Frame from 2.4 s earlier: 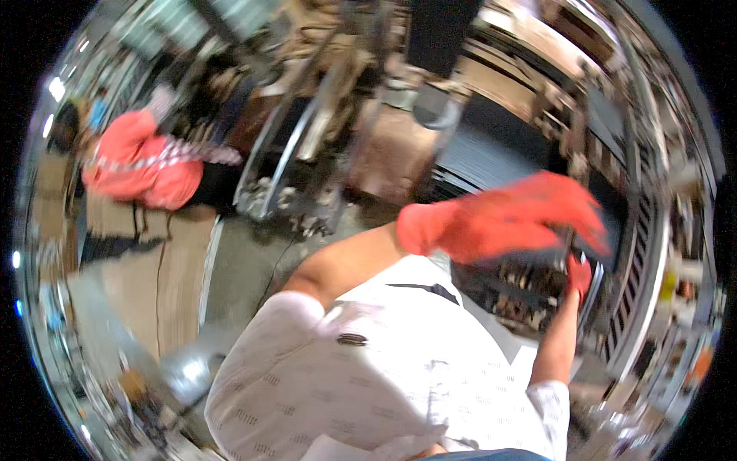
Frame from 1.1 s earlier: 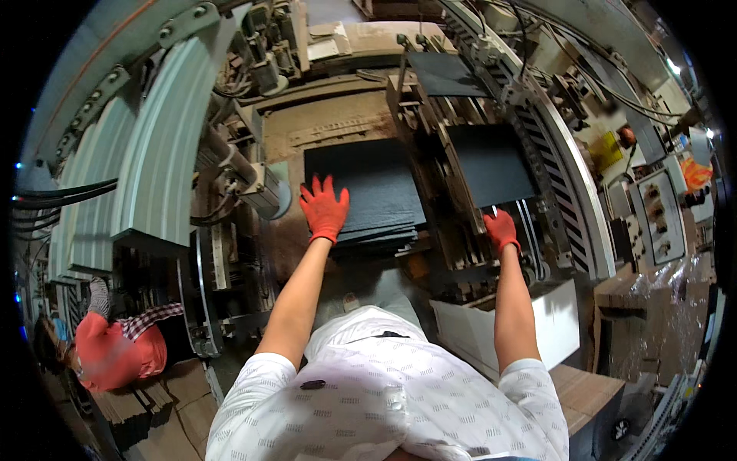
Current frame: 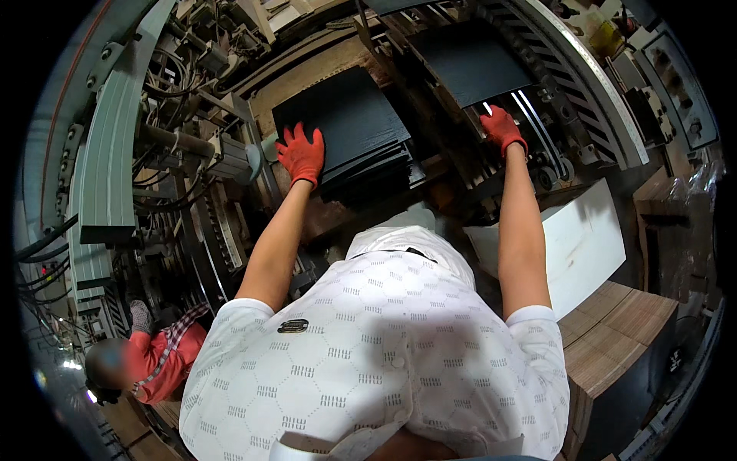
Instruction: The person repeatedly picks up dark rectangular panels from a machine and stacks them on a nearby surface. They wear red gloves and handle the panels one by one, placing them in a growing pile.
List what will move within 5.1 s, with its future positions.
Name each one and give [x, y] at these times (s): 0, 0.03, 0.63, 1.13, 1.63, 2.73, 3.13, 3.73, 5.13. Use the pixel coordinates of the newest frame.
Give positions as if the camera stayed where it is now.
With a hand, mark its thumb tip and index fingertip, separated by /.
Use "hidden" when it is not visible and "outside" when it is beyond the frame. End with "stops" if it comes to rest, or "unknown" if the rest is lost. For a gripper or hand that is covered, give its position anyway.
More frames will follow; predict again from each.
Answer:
dark rectangular panel: [470, 61] [470, 61] [470, 61] [470, 61] [470, 61] [478, 43] [527, 50] [552, 79] [351, 99]
right hand: [482, 113]/[487, 110] [483, 113]/[488, 109] [485, 113]/[490, 107] [483, 115]/[488, 108] [488, 111]/[496, 106] [527, 95]/[502, 75] [564, 112]/[561, 77] [576, 148]/[579, 114] [392, 171]/[390, 147]

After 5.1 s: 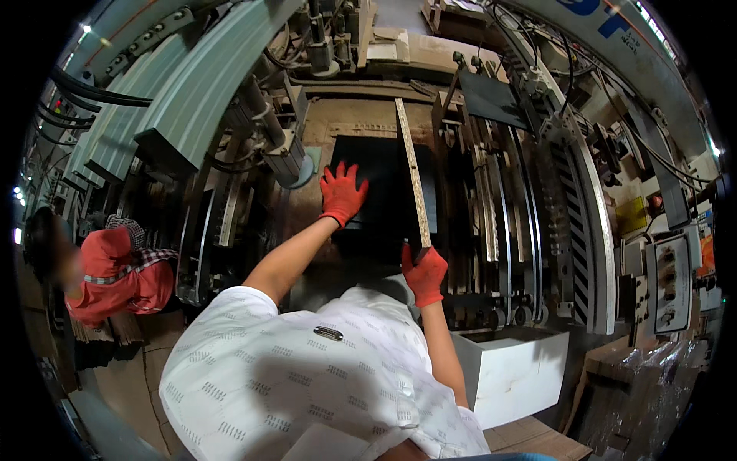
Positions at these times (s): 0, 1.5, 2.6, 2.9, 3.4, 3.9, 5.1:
dark rectangular panel: [410, 175] [451, 204] [512, 383] [517, 370] stops
dark rectangular panel: [380, 184] [380, 184] [380, 184] [380, 184] [380, 184] [380, 184] [374, 201]
left hand: [365, 184]/[354, 166] [364, 182]/[354, 164] [361, 181]/[354, 163] [352, 178]/[339, 164] [362, 173]/[344, 163] [346, 189]/[333, 179] [315, 211]/[314, 212]
right hand: [407, 252]/[417, 232] [426, 263]/[431, 267] [467, 422]/[485, 419] [520, 385]/[523, 391] [499, 262]/[509, 270] [502, 263]/[508, 271] [497, 266]/[502, 269]

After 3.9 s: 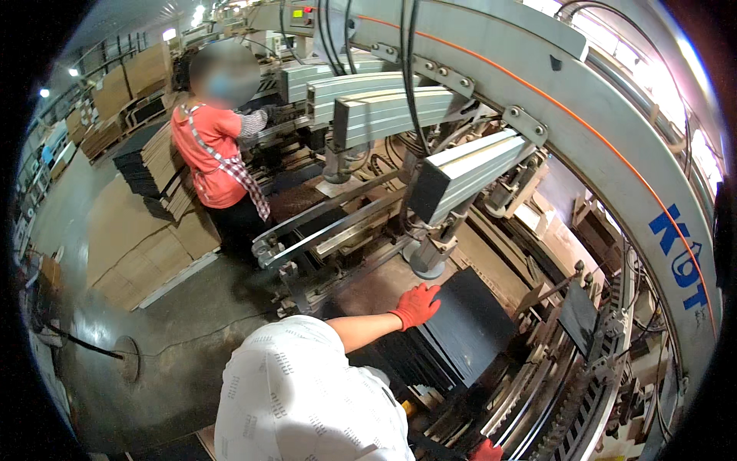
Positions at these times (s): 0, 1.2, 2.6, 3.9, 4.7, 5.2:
dark rectangular panel: [465, 323] [450, 329] [540, 400] [540, 398] [544, 392] [544, 392]
left hand: [439, 304]/[436, 289] [406, 299]/[402, 298] [527, 390]/[520, 385] [530, 382]/[530, 392] [449, 339]/[458, 311] [430, 341]/[428, 313]

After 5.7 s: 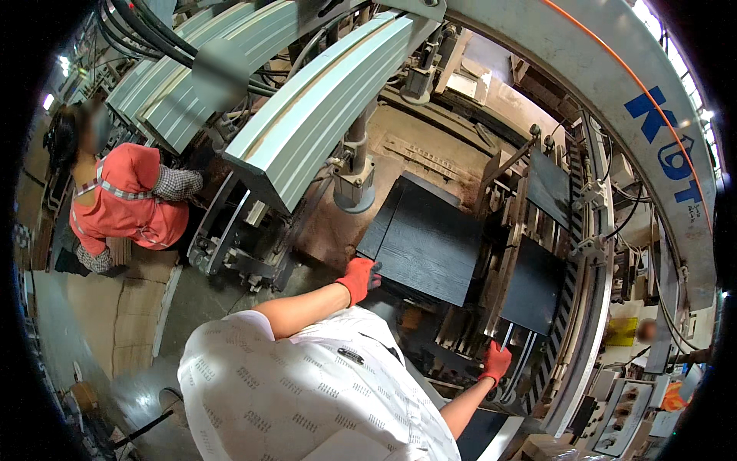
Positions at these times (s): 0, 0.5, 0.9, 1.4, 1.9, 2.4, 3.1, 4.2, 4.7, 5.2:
dark rectangular panel: [534, 286] [534, 286] [534, 286] [534, 286] [534, 286] [532, 289] [507, 384] [474, 445] stops
dark rectangular panel: [421, 242] [425, 252] [430, 254] [423, 260] [414, 247] [414, 251] [413, 252] [519, 283] [527, 284] [533, 284]
left hand: [376, 260]/[372, 262] [384, 293]/[388, 274] [386, 297]/[395, 274] [385, 281]/[384, 286] [361, 291]/[376, 281] [358, 283]/[381, 276] [360, 287]/[375, 264] [501, 284]/[494, 276] [514, 285]/[508, 279] [523, 285]/[500, 279]
right hand: [495, 342]/[491, 350] [491, 341]/[496, 354] [494, 334]/[499, 347] [496, 343]/[498, 351] [495, 318]/[490, 317] [503, 306]/[500, 298] [457, 400]/[462, 388] [476, 396]/[480, 400] [483, 350]/[485, 350] [484, 350]/[486, 349]

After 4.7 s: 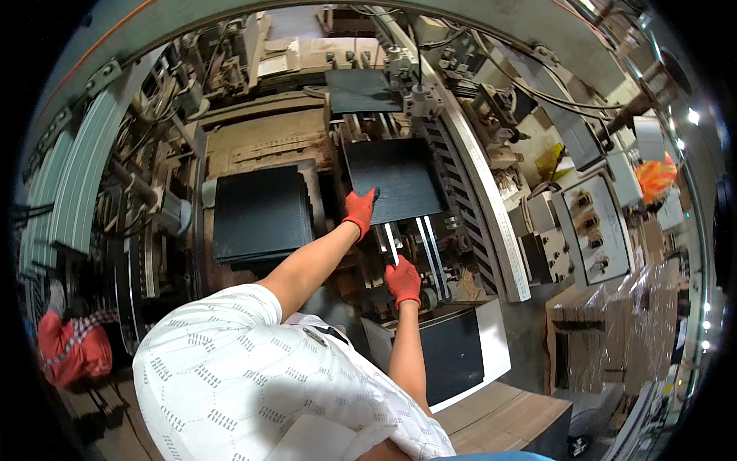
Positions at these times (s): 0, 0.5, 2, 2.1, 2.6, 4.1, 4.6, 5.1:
dark rectangular panel: [394, 180] [392, 179] [290, 204] stops
left hand: [376, 189]/[369, 188] [378, 184]/[358, 194] [151, 290]/[134, 284] [151, 282]/[139, 278] [146, 257]/[138, 246] stops
right hand: [391, 265]/[396, 263] [391, 263]/[395, 262] [407, 253]/[410, 258] [411, 254]/[413, 258] [410, 262]/[415, 258] [396, 262]/[403, 257] [398, 265]/[404, 261] [410, 269]/[416, 265]

